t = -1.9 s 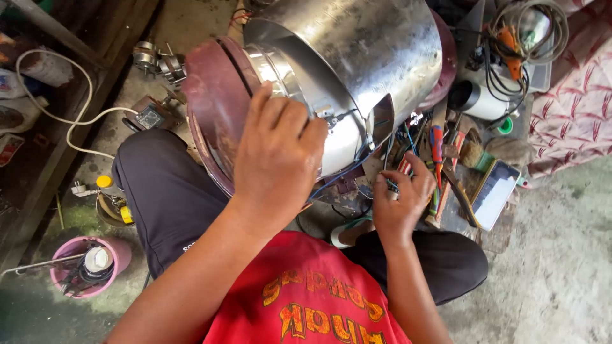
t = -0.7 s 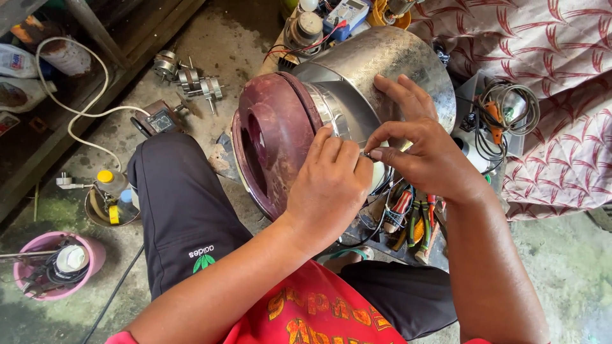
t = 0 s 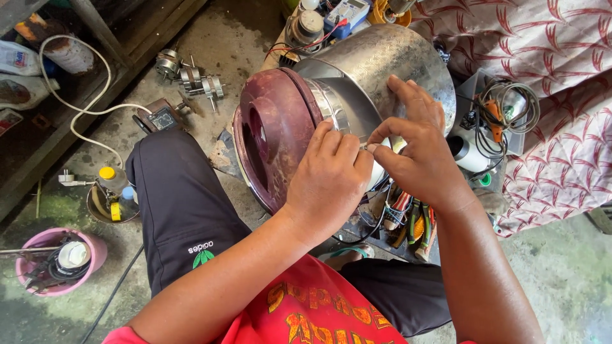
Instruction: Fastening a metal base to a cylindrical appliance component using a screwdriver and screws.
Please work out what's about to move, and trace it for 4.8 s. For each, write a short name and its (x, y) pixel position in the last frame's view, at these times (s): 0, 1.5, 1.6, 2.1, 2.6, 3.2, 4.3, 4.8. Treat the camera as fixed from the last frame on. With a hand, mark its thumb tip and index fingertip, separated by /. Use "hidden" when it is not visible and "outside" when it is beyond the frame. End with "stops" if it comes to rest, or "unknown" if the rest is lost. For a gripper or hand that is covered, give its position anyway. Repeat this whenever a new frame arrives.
steel rice cooker with maroon lid: (344, 115) (370, 111) (371, 111) (364, 115) (360, 114) (355, 115) (359, 119) (361, 118)
red and blue screwdriver: hidden (436, 181) (464, 180) (456, 155) (444, 164) (440, 161) (437, 154) (436, 158)
left hand: (355, 160)/(360, 155) (362, 157)/(368, 145) (360, 161)/(369, 143) (357, 165)/(361, 149) (358, 163)/(360, 150) (350, 163)/(353, 166) (350, 165)/(352, 167) (352, 161)/(358, 158)
right hand: (375, 154)/(376, 149) (436, 192)/(439, 191) (462, 184)/(468, 182) (434, 160)/(498, 144) (420, 166)/(515, 136) (426, 168)/(467, 144) (422, 163)/(468, 164) (426, 175)/(444, 159)

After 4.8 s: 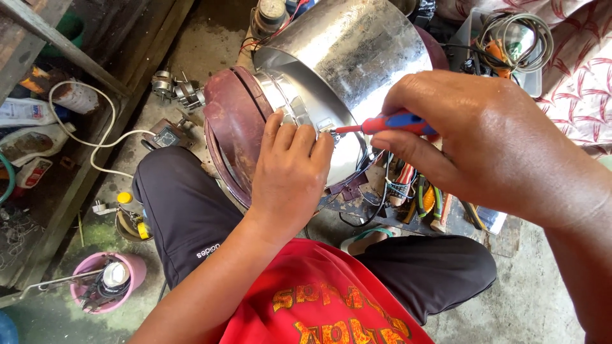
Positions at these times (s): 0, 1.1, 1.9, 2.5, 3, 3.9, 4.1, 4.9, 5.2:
steel rice cooker with maroon lid: (318, 97) (318, 93) (319, 94) (319, 94) (319, 92) (324, 96) (324, 97) (346, 115) (345, 113)
red and blue screwdriver: (394, 124) (396, 121) (393, 123) (389, 125) (388, 120) (404, 128) (475, 138) (395, 199) (400, 200)
left hand: (320, 144)/(323, 140) (322, 148)/(324, 144) (321, 145)/(323, 143) (321, 146)/(322, 145) (319, 145)/(322, 142) (325, 149)/(327, 145) (325, 143)/(327, 143) (324, 117)/(329, 113) (322, 115)/(328, 110)
right hand: (383, 144)/(397, 123) (405, 139)/(411, 100) (374, 129)/(413, 116) (377, 138)/(413, 128) (397, 133)/(401, 107) (401, 144)/(406, 117) (454, 149)/(500, 104) (392, 202)/(406, 198) (396, 203)/(410, 199)

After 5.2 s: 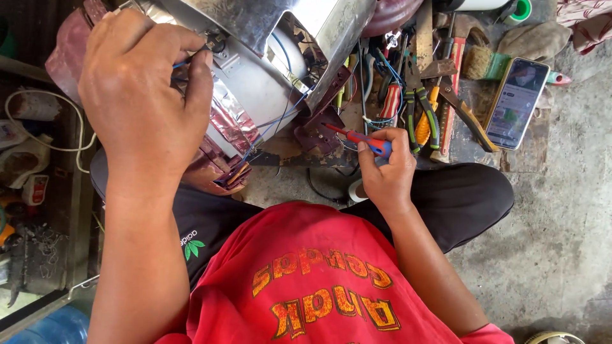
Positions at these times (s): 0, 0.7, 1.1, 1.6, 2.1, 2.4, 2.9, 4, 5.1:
steel rice cooker with maroon lid: (231, 48) (212, 57) (204, 56) (191, 52) (176, 40) (159, 28) (157, 25) (144, 29) (142, 32)
red and blue screwdriver: (366, 141) (351, 147) (354, 149) (360, 162) (312, 139) (309, 139) (329, 151) (277, 103) (265, 117)
left hand: (202, 58)/(200, 48) (204, 59)/(197, 52) (203, 62)/(190, 53) (201, 62)/(185, 57) (186, 65)/(183, 69) (185, 72)/(179, 73) (189, 78)/(186, 76) (199, 90)/(196, 88) (199, 93)/(197, 94)
right hand: (363, 145)/(377, 138) (349, 153)/(360, 143) (354, 152)/(366, 142) (371, 158)/(373, 149) (311, 139)/(309, 135) (306, 140)/(308, 131) (304, 149)/(305, 145) (252, 94)/(249, 88) (242, 95)/(240, 94)

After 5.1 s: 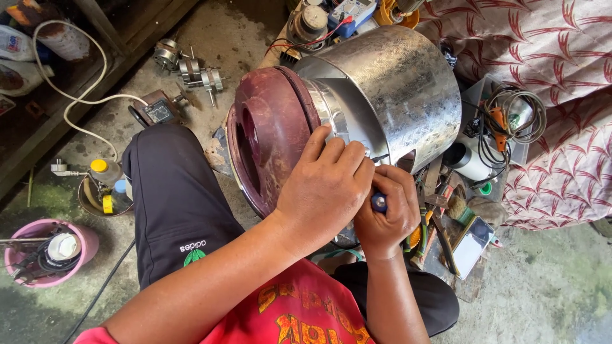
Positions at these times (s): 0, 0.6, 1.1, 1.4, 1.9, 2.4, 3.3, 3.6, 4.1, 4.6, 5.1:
red and blue screwdriver: (379, 202) (386, 197) (387, 197) (390, 196) (389, 195) (391, 192) (390, 192) (390, 195) (389, 195) (389, 193) (383, 200)

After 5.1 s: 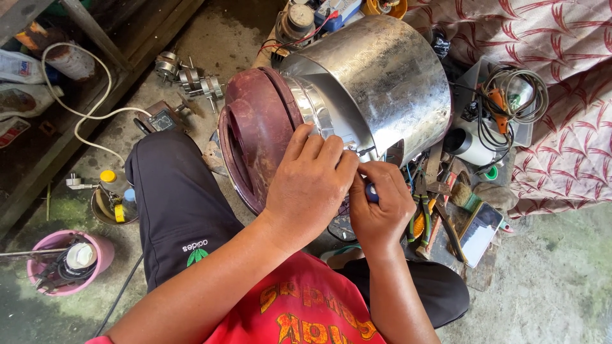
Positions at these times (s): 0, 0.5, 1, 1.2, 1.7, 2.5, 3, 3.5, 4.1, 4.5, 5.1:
steel rice cooker with maroon lid: (335, 110) (337, 111) (339, 111) (340, 110) (341, 111) (342, 112) stops
red and blue screwdriver: (371, 192) (372, 191) (371, 190) (371, 191) (374, 188) (376, 188) (382, 199) (466, 206) (451, 196) (448, 198) (443, 190)
left hand: (340, 162)/(343, 160) (339, 160)/(344, 158) (346, 164)/(345, 165) (345, 166)/(346, 163) (342, 165)/(345, 164) (346, 166)/(354, 156) (351, 176)/(356, 170) (352, 176)/(354, 175) (354, 173)/(358, 174) (353, 170)/(355, 172) (351, 171)/(358, 163)
right hand: (354, 174)/(357, 165) (354, 173)/(357, 165) (356, 173)/(360, 164) (355, 175)/(358, 163) (355, 175)/(359, 164) (355, 174)/(361, 168) (362, 183)/(363, 181) (560, 202)/(566, 202) (542, 198)/(552, 191) (529, 206)/(523, 200) (437, 187)/(487, 184)

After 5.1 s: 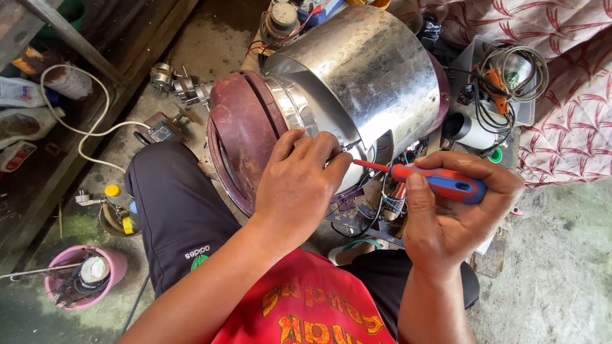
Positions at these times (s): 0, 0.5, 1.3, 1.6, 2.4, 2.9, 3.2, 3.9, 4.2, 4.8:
red and blue screwdriver: (426, 179) (423, 175) (405, 171) (394, 166) (402, 166) (389, 161) (391, 158) (400, 160) (398, 159) (402, 164)
left hand: (335, 166)/(341, 158) (338, 169)/(347, 158) (335, 164)/(331, 161) (330, 159)/(329, 160) (335, 155)/(331, 156) (334, 155)/(330, 157) (332, 152)/(332, 153) stops
right hand: (420, 176)/(467, 168) (413, 170)/(462, 163) (385, 172)/(422, 154) (412, 175)/(409, 154) (401, 165)/(436, 170) (409, 169)/(409, 155) (408, 171)/(411, 153) (396, 172)/(442, 162) (403, 164)/(444, 169) (405, 179)/(440, 161)

